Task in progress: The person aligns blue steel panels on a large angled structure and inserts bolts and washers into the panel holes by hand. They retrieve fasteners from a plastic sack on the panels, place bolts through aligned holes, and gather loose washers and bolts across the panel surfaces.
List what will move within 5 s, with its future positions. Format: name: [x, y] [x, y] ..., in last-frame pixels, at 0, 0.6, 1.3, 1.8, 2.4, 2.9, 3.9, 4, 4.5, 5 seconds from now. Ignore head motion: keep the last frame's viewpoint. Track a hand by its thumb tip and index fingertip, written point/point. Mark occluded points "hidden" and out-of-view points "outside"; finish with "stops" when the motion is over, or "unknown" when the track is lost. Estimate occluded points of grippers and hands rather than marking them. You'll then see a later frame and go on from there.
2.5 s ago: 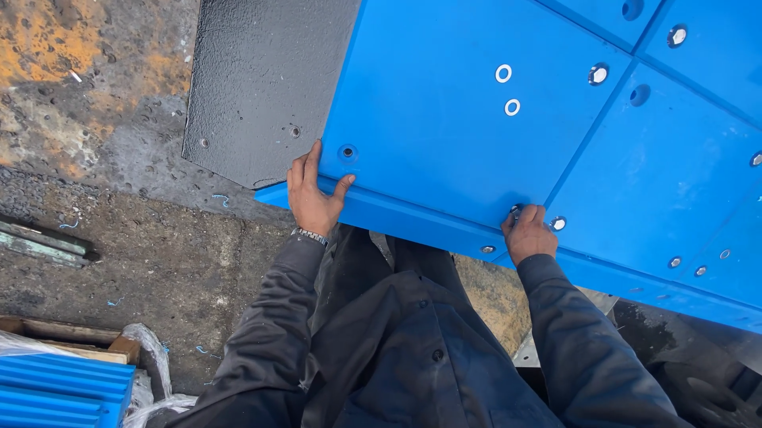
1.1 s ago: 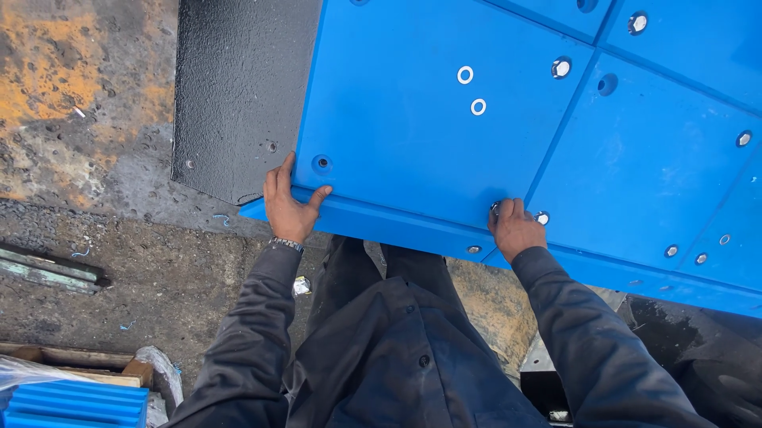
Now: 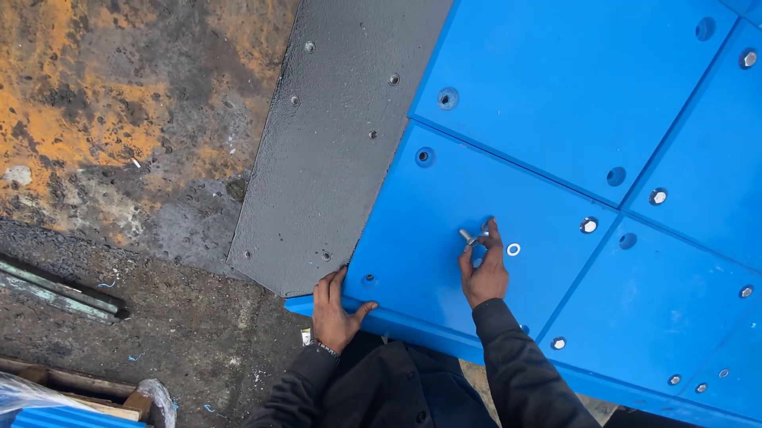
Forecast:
silver hex bolt: [469, 238] [450, 155] [436, 159] [434, 153] [425, 149] [424, 149] [389, 204] stops
flat silver washer: [486, 233] [445, 158] hidden hidden hidden hidden hidden hidden hidden hidden
flat silver washer: [513, 250] [513, 250] [513, 250] [513, 250] [513, 250] [498, 254] [467, 264] [442, 273] [357, 280] [359, 276]
left hand: [375, 306]/[343, 268] [379, 302]/[351, 262] [384, 306]/[356, 266] [384, 305]/[357, 264] [387, 301]/[358, 262] [384, 300]/[356, 260] [368, 310]/[334, 272] stops
right hand: [468, 244]/[494, 223] [451, 177]/[466, 171] [452, 179]/[462, 173] [449, 160]/[467, 164] [444, 154]/[469, 165] [448, 156]/[468, 157] [462, 270]/[467, 267] [439, 278]/[441, 275] [360, 292]/[357, 286] [383, 282]/[378, 268]

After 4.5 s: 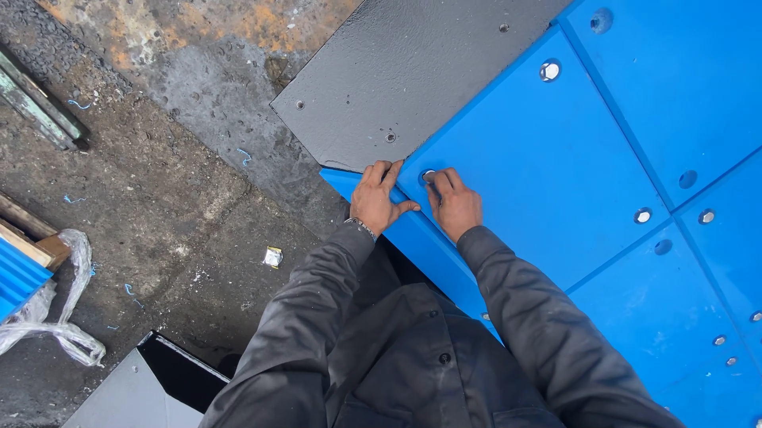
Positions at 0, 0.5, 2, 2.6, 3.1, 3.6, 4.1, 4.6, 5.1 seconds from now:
silver hex bolt: hidden [468, 185] [429, 170] [430, 169] [436, 164] [431, 163] [434, 162] [433, 159] [429, 165]
left hand: [419, 212]/[401, 160] [422, 209]/[404, 157] [415, 201]/[408, 149] [413, 198]/[407, 146] [418, 195]/[413, 144] stops
right hand: [427, 188]/[428, 180] [460, 184]/[459, 169] [431, 181]/[433, 166] [425, 169]/[440, 177] [434, 168]/[454, 167] [429, 170]/[442, 163] [428, 170]/[451, 165] [427, 162]/[442, 172] [429, 172]/[440, 166]

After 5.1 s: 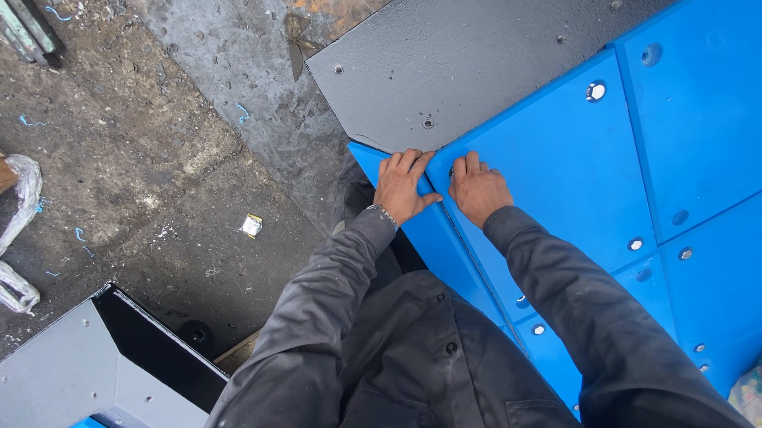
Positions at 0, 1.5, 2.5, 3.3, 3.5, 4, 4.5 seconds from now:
silver hex bolt: [454, 174] [453, 168] [431, 189] [458, 185] [466, 176] [458, 188] [451, 182]
left hand: [440, 204]/[433, 151] [435, 193]/[431, 146] [428, 198]/[426, 182] [464, 191]/[451, 180] [473, 183]/[458, 171] [458, 194]/[456, 180] [420, 160]/[431, 157]
right hand: [454, 181]/[466, 175] [455, 179]/[464, 165] [485, 257]/[489, 258] [496, 296]/[494, 297] [501, 296]/[500, 298] [487, 309]/[483, 311] [455, 286]/[450, 287]

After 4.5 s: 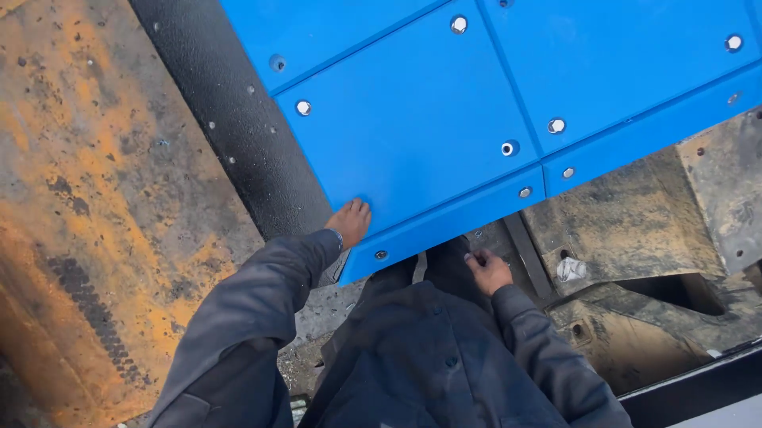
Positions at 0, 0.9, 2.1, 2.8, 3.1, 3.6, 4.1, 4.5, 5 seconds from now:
silver hex bolt: [383, 212] [358, 225] [359, 216] [343, 224] [361, 184] [305, 218] [316, 257] [326, 252] hidden
flat silver washer: [507, 149] [507, 149] [507, 149] [507, 149] [507, 149] [517, 149] [524, 150] [475, 155] [450, 165]
left hand: [356, 223]/[359, 214] [360, 230]/[355, 222] [354, 203]/[338, 211] [349, 229]/[342, 224] [365, 186]/[361, 186] [316, 201]/[313, 210] [327, 241]/[324, 249] [340, 237]/[337, 244] [436, 246]/[428, 250]
right hand: [467, 256]/[471, 257] [457, 279]/[463, 281] [468, 280]/[472, 284] [447, 279]/[452, 280] [458, 275]/[461, 276] [514, 154]/[525, 151] [504, 144]/[519, 144] [473, 148]/[480, 148] [508, 322]/[508, 322]

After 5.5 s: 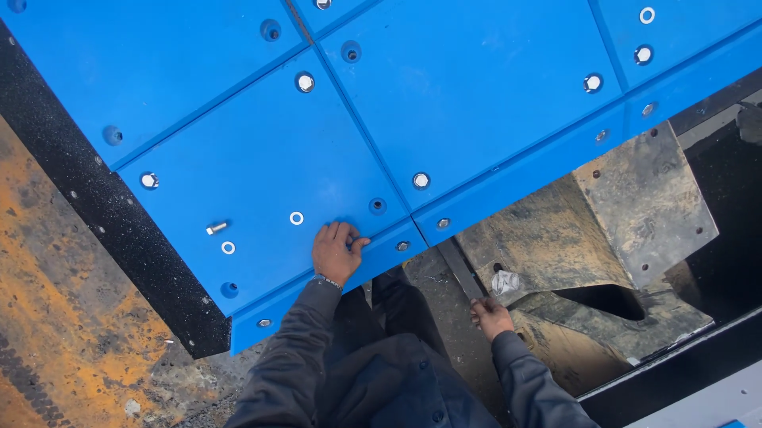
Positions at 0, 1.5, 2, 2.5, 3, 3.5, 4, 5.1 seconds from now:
silver hex bolt: hidden hidden hidden [403, 199] [305, 166] hidden hidden hidden
square blue panel with four holes: [149, 48] [149, 48] [149, 48] [149, 48] [149, 48] [149, 48] outside outside
right hand: [472, 299]/[471, 303] [382, 231]/[386, 235] [493, 225]/[496, 230] [484, 185]/[490, 183] [424, 87]/[434, 73] outside outside outside

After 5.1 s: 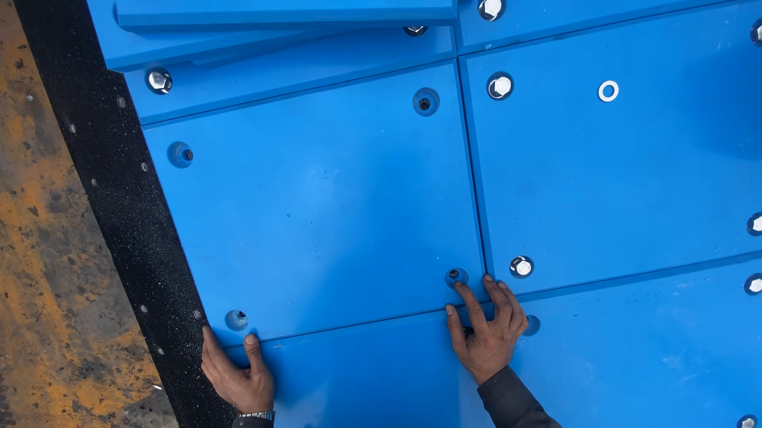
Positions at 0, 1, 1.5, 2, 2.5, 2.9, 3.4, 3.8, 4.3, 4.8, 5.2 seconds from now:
square blue panel with four holes: [319, 200] [308, 192] [297, 142] [309, 134] [281, 15] [281, 15] hidden hidden hidden hidden hidden
left hand: [252, 335]/[202, 329] [252, 315]/[210, 313] [214, 268]/[169, 256] [214, 248]/[172, 235] [250, 166]/[219, 154] [565, 292]/[585, 270] [598, 267]/[613, 249] [585, 258]/[595, 242] [569, 253]/[567, 239] [598, 247]/[590, 234] [605, 247]/[595, 237]
right hand: [449, 307]/[459, 286] [444, 273]/[454, 253] [432, 258]/[446, 247] [441, 251]/[453, 237] [416, 157]/[440, 133] [625, 320]/[642, 326] [679, 362]/[687, 374] [698, 358]/[702, 372] outside outside outside

